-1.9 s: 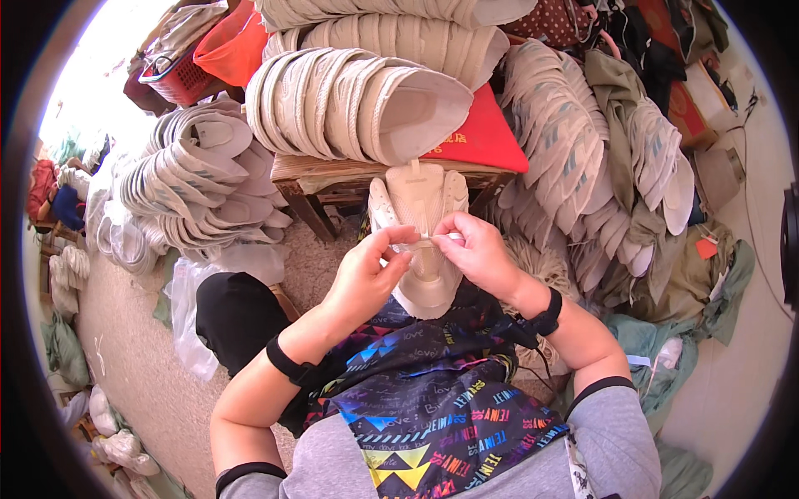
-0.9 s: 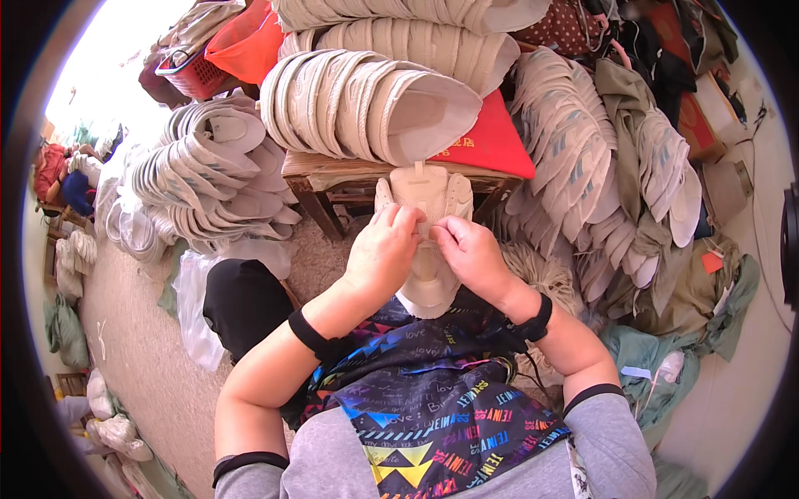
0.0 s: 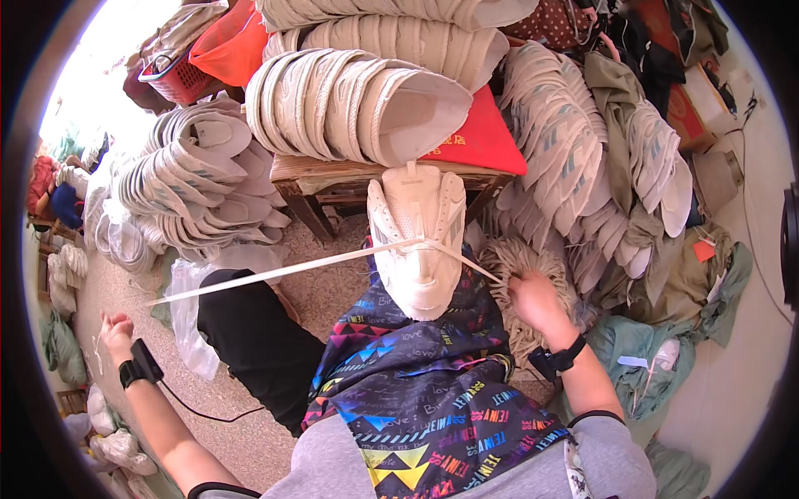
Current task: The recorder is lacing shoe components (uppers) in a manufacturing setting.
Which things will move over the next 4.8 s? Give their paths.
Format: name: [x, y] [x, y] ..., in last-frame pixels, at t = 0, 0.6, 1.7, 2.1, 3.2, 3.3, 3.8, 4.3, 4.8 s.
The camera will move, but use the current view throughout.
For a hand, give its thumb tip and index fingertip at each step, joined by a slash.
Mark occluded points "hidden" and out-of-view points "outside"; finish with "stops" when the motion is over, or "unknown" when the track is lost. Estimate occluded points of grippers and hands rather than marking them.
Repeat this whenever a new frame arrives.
beige flat shoelace: [418, 243] [428, 241] [424, 241] [425, 241] [423, 245] [423, 244] [421, 241] [420, 241] [437, 240]
left hand: [116, 301]/[113, 296] [114, 312]/[108, 305] [395, 244]/[400, 253] [400, 246]/[403, 258] [390, 257]/[396, 241] [392, 256]/[397, 240] [399, 241]/[391, 237] [420, 206]/[416, 209] [428, 244]/[426, 234]
right hand: [513, 287]/[515, 287] [652, 281]/[653, 271] [454, 238]/[452, 247] [453, 235]/[451, 253] [452, 245]/[444, 223] [454, 245]/[444, 224] [454, 244]/[443, 222] [456, 247]/[450, 225] [449, 257]/[454, 234]

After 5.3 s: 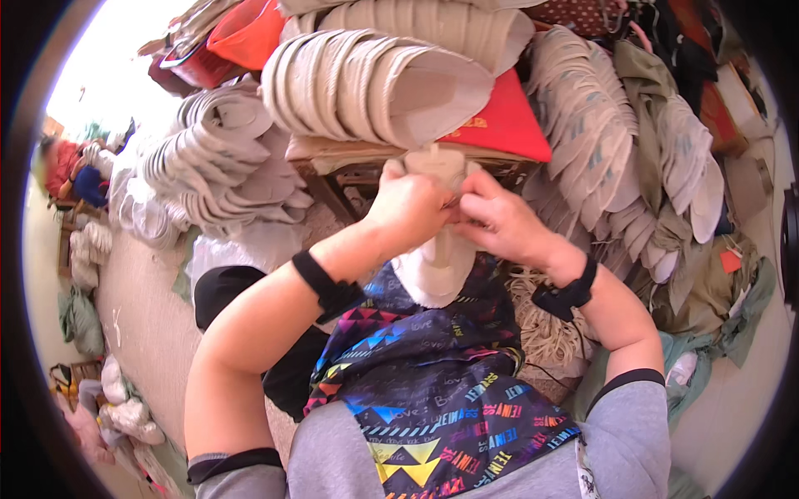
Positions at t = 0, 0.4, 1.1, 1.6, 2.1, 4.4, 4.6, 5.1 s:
beige flat shoelace: [443, 226] [436, 226] [440, 210] [430, 202] [500, 269] [426, 208] [435, 211] [435, 218]
left hand: [450, 216]/[443, 210] [450, 183]/[445, 177] [432, 214]/[424, 211] [416, 187]/[422, 168] [472, 298]/[498, 300] [195, 97]/[213, 80] [178, 177]/[182, 168] [124, 228]/[125, 220]
right hand: [463, 232]/[467, 216] [454, 205]/[467, 199] [456, 206]/[443, 200] [502, 92]/[476, 79] unknown

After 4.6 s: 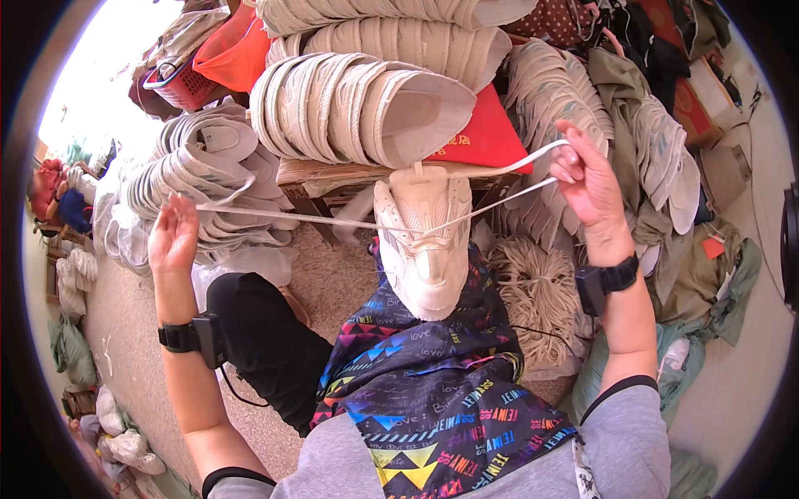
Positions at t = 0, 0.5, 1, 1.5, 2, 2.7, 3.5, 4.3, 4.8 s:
left hand: [162, 209]/[165, 200] [108, 262]/[109, 254] [313, 214]/[325, 212] [392, 240]/[400, 256] [393, 245]/[393, 262] [383, 243]/[394, 223] [403, 236]/[398, 233] [410, 205]/[418, 208] [396, 203]/[401, 186]
right hand: [569, 133]/[555, 124] [683, 218]/[681, 211] [520, 213]/[513, 210] [457, 229]/[460, 228] [449, 233]/[458, 227] [458, 234]/[449, 215] [436, 228]/[440, 227] [443, 195]/[435, 207] [420, 208]/[422, 199]

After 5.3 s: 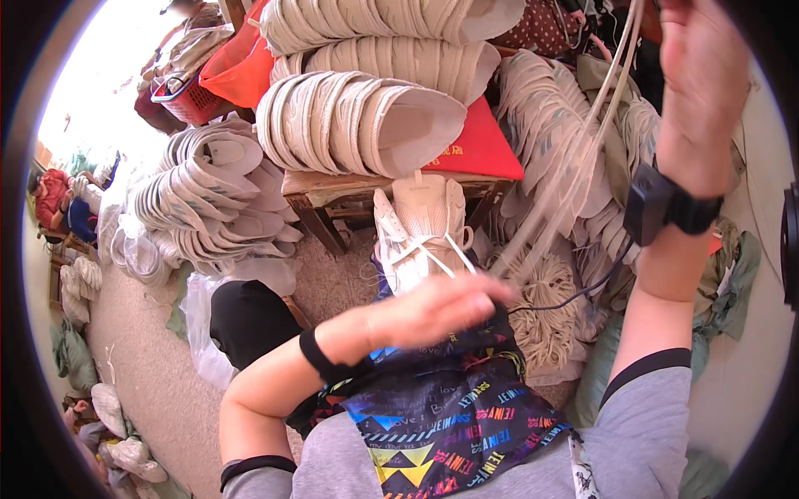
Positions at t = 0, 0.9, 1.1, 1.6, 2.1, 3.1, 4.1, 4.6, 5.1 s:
beige flat shoelace: [481, 272] [418, 234] [418, 232] [412, 218] [408, 227] [416, 232] stops
left hand: [482, 300]/[497, 294] [417, 94]/[447, 161] [411, 80]/[442, 143] [341, 46]/[390, 98] [254, 200]/[275, 194] [268, 205]/[275, 199] [362, 223]/[364, 205] [384, 235]/[383, 230] [390, 237]/[391, 219]

